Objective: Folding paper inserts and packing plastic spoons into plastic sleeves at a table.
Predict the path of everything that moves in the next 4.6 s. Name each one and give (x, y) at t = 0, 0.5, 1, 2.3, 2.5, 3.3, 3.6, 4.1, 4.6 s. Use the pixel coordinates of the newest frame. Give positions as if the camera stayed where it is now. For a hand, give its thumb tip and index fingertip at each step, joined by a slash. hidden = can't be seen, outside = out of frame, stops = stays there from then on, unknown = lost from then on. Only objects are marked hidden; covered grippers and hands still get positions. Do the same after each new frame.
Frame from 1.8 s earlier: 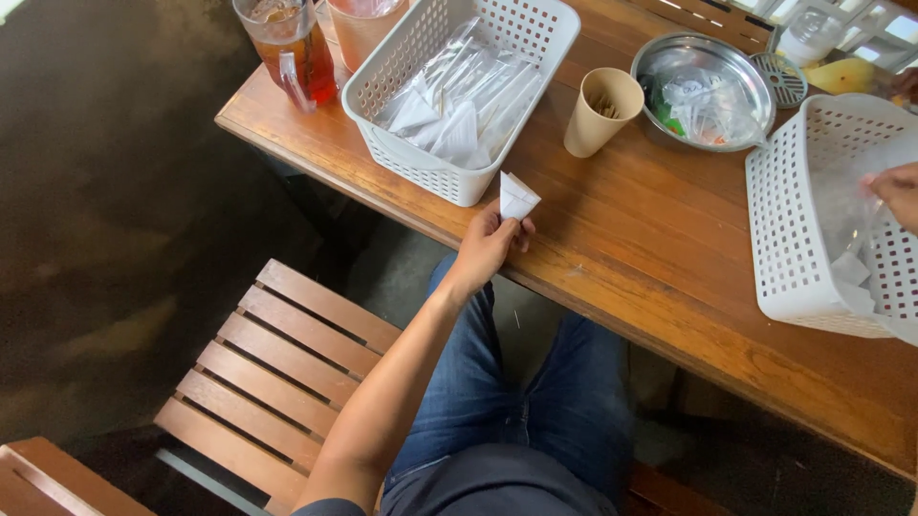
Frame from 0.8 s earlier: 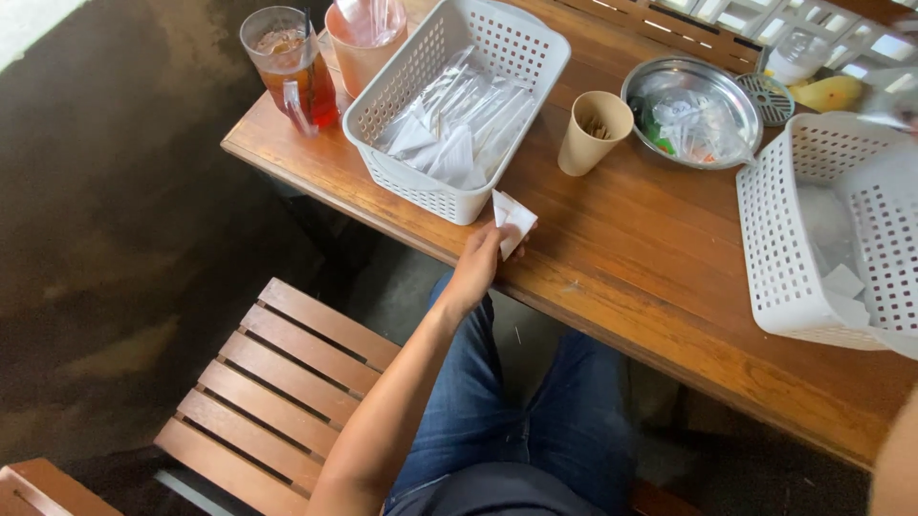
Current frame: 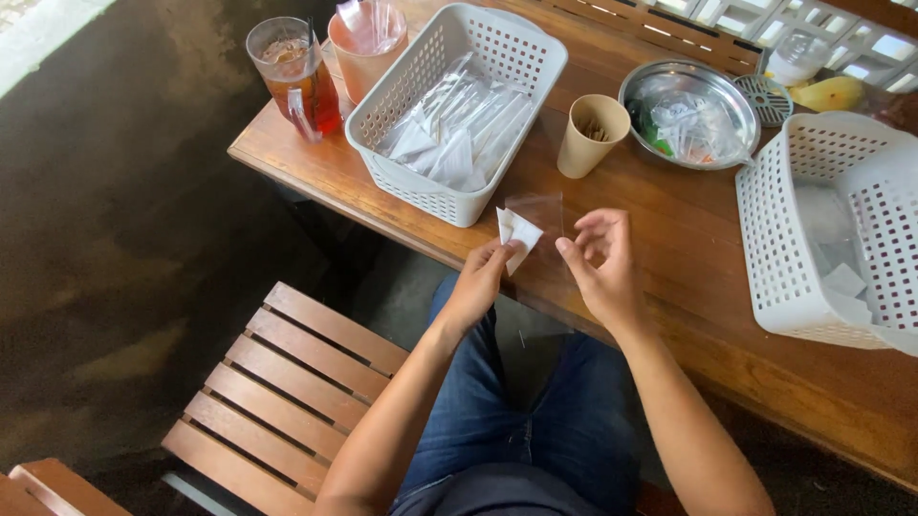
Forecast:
folded white paper napkin: (518, 235) (544, 234) (572, 216) (529, 254) (538, 242) stops
left hand: (516, 240)/(534, 257) (535, 255)/(540, 263) (541, 270)/(530, 227) (537, 256)/(534, 249) (543, 262)/(542, 258) (536, 262)/(543, 262) stops
right hand: (559, 240)/(585, 222) (544, 244)/(550, 240) (570, 228)/(572, 230) (542, 255)/(543, 257) (554, 239)/(555, 245) (689, 151)/(692, 157) (667, 147)/(670, 149) (705, 139)/(698, 152) (741, 146)/(751, 143)

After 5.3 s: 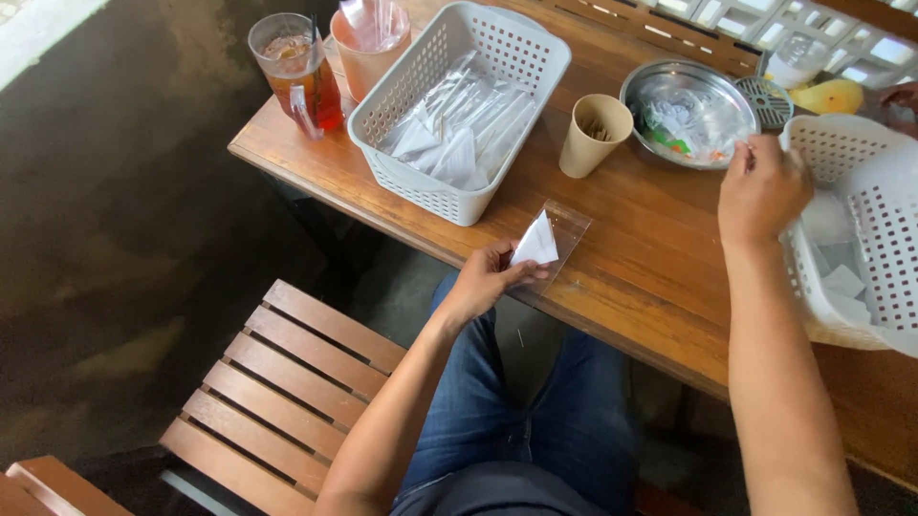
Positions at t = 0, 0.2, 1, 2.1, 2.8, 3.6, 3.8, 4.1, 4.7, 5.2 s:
clear plastic sleeve: (551, 248) (551, 247) (549, 248) (550, 247) (549, 248) (549, 254) (549, 253) (548, 254) (546, 255) (537, 262)
white plastic spoon: hidden hidden (696, 127) (724, 146) (752, 146) (607, 200) (604, 200) (605, 199) (602, 202) (563, 219)
right hand: (746, 141)/(747, 147) (742, 160)/(729, 146) (722, 141)/(712, 135) (777, 143)/(771, 143) (808, 143)/(802, 146) (686, 168)/(683, 167) (682, 170)/(678, 167) (686, 167)/(684, 163) (676, 167)/(675, 164) (608, 174)/(608, 174)

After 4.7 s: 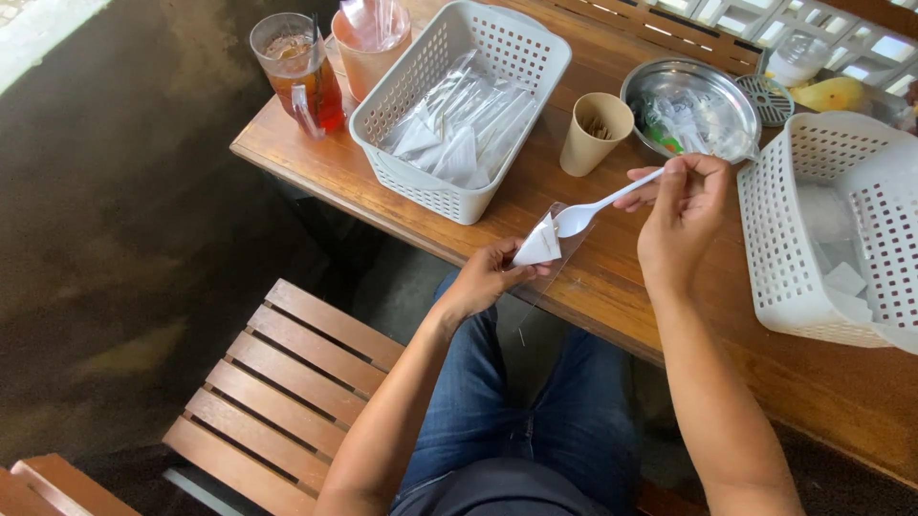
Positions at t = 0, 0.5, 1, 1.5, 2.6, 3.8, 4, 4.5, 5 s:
folded white paper napkin: (539, 244) (533, 244) (530, 246) (513, 295) (514, 260) stops
clear plastic sleeve: (549, 254) (540, 260) (536, 257) (528, 261) (537, 229) stops
white plastic spoon: (605, 201) (566, 217) (557, 217) (537, 249) (534, 235) stops
right hand: (679, 165)/(679, 163) (612, 173)/(612, 173) (585, 175)/(596, 171) (553, 210)/(552, 208) (573, 111)/(595, 144) (568, 118)/(578, 143) (571, 116)/(579, 142) (587, 114)/(598, 145) (581, 120)/(597, 147)

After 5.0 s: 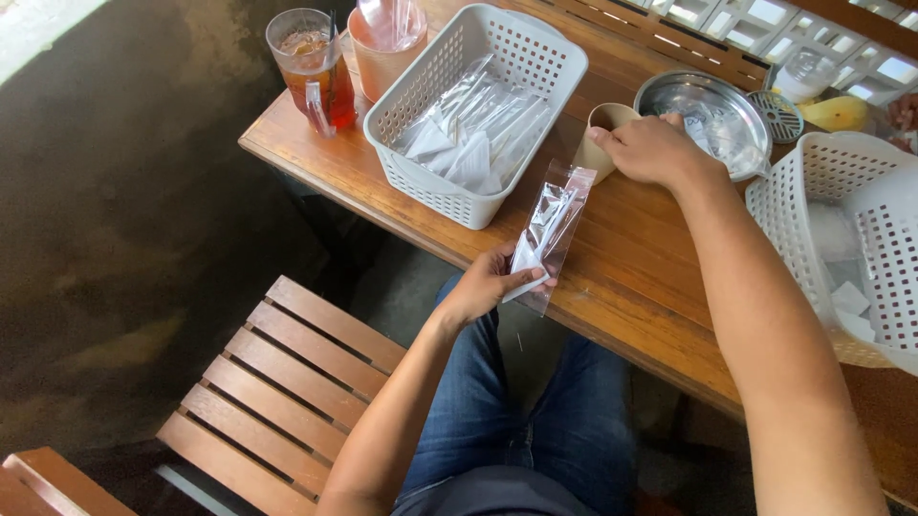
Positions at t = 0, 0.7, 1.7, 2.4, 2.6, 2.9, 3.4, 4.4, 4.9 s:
wooden toothpick: hidden hidden hidden (619, 114) (623, 116) (645, 135) (631, 145) (612, 167) hidden
right hand: (597, 129)/(610, 156) (588, 133)/(599, 146) (599, 149)/(610, 155) (643, 117)/(638, 115) (653, 118)/(647, 123) (673, 131)/(682, 141) (639, 135)/(641, 138) (632, 171)/(629, 164) (606, 209)/(596, 210)

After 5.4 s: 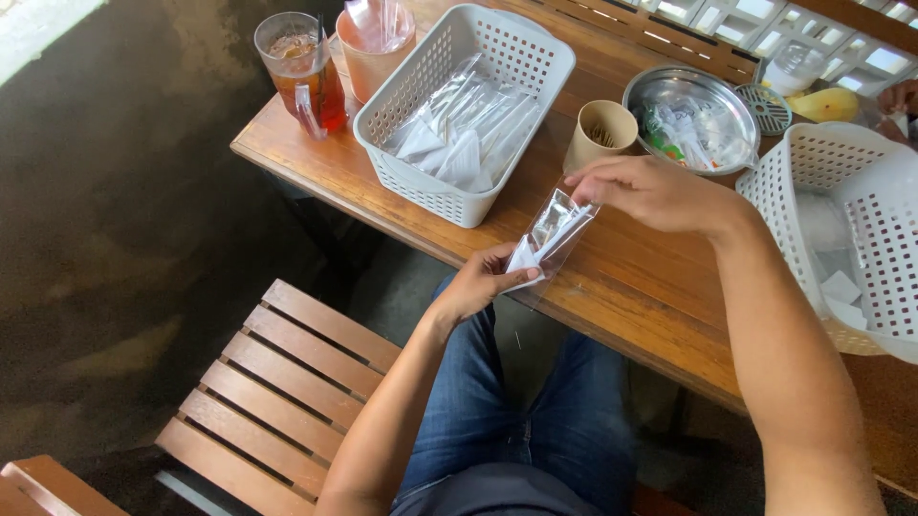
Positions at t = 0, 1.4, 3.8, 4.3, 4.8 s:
folded white paper napkin: (524, 262) (503, 93) (463, 136) stops
clear plastic sleeve: (549, 239) (534, 75) (481, 117) stops
white plastic spoon: (554, 241) (546, 66) hidden hidden hidden
right hand: (581, 186)/(574, 206) (592, 25)/(581, 30) unknown

